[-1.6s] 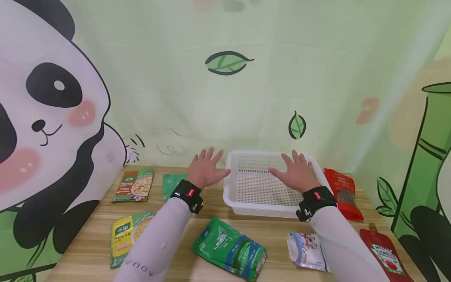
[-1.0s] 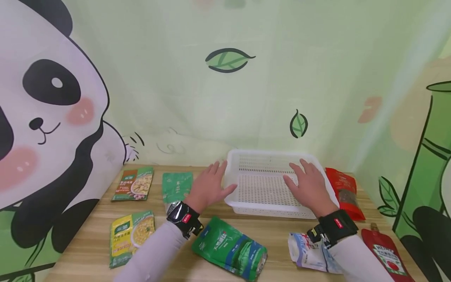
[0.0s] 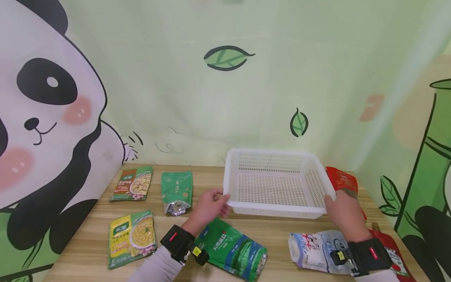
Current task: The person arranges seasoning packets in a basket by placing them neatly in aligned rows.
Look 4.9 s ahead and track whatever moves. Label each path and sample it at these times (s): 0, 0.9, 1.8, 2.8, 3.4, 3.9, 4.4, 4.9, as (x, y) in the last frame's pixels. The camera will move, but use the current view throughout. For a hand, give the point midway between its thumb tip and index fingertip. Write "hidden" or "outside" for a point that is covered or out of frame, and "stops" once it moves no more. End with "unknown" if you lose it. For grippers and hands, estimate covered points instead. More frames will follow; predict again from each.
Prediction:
white plastic basket: (275, 184) (262, 184) (257, 184) stops
left hand: (227, 190) (214, 193) (207, 193) (205, 191) (223, 195) (232, 204) stops
right hand: (319, 195) (308, 196) (302, 195) (300, 194) (302, 192) (305, 190) (315, 188) (328, 188)

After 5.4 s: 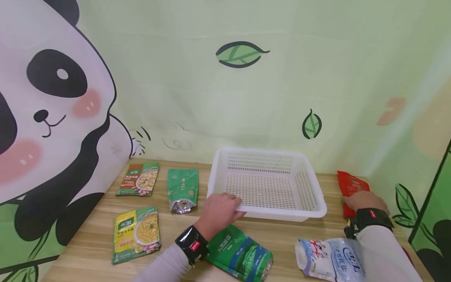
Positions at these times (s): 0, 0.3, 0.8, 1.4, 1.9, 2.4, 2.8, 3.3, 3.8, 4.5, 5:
red dried chili pouch: (356, 197) (356, 197) (356, 197) (355, 196) (348, 181) (335, 173) (324, 172) (303, 176) (285, 181) (269, 189) (266, 191)
left hand: (238, 205) (237, 205) (238, 205) (237, 204) (237, 205) (239, 206) (241, 203) (248, 195) (269, 201) (276, 193) (276, 193)
right hand: (342, 198) (342, 200) (343, 201) (344, 200) (337, 187) (325, 182) (314, 181) (298, 184) (282, 190) (273, 201) (272, 203)

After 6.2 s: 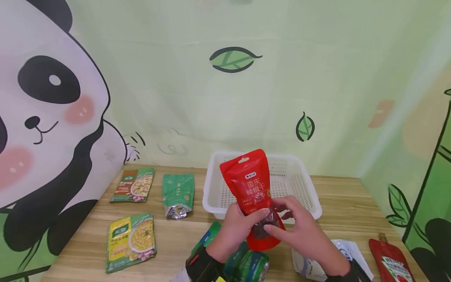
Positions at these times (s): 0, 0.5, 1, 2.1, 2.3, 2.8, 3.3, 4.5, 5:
red dried chili pouch: (254, 198) (273, 221) (274, 224) (286, 216) (286, 214) (288, 195) (295, 176) (297, 176) (294, 179)
left hand: (260, 198) (271, 222) (271, 224) (241, 209) (240, 209) (234, 208) stops
right hand: (260, 206) (267, 194) (266, 195) (281, 183) (282, 182) (285, 167) (296, 154) (292, 161) (288, 163)

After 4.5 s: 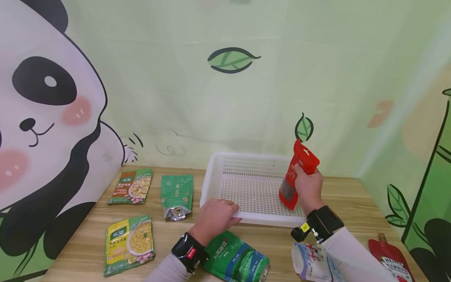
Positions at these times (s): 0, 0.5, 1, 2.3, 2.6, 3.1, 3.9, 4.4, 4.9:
right hand: (291, 161) (287, 164) (284, 167) (297, 172) (311, 183) (310, 205) (303, 252) stops

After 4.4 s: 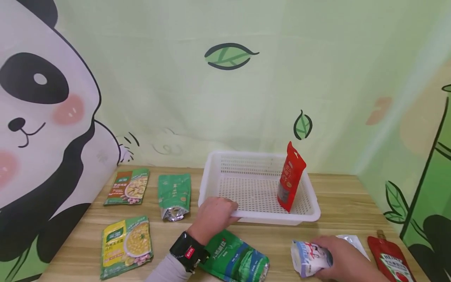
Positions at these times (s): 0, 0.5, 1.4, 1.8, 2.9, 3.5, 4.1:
white and blue salt pouch: (327, 255) (326, 254) (313, 238) (306, 236) (293, 228) (275, 212) (285, 218)
left hand: (233, 209) (233, 209) (268, 231) (276, 240) (271, 233) (258, 218) (265, 225)
right hand: (301, 250) (300, 252) (285, 239) (279, 240) (269, 228) (295, 214) (279, 201)

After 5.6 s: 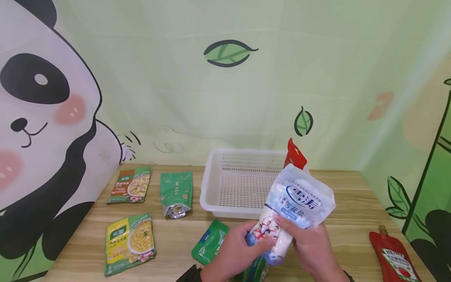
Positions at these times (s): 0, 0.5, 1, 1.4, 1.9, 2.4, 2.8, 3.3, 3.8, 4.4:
white and blue salt pouch: (290, 215) (295, 211) (291, 206) (278, 186) (264, 170) (259, 172) (262, 173) (263, 178) (262, 182) (263, 182)
left hand: (268, 226) (245, 203) (238, 207) stops
right hand: (276, 200) (281, 196) (277, 190) (266, 175) (258, 161) (257, 164) (258, 164) (258, 170) (255, 182) (259, 183)

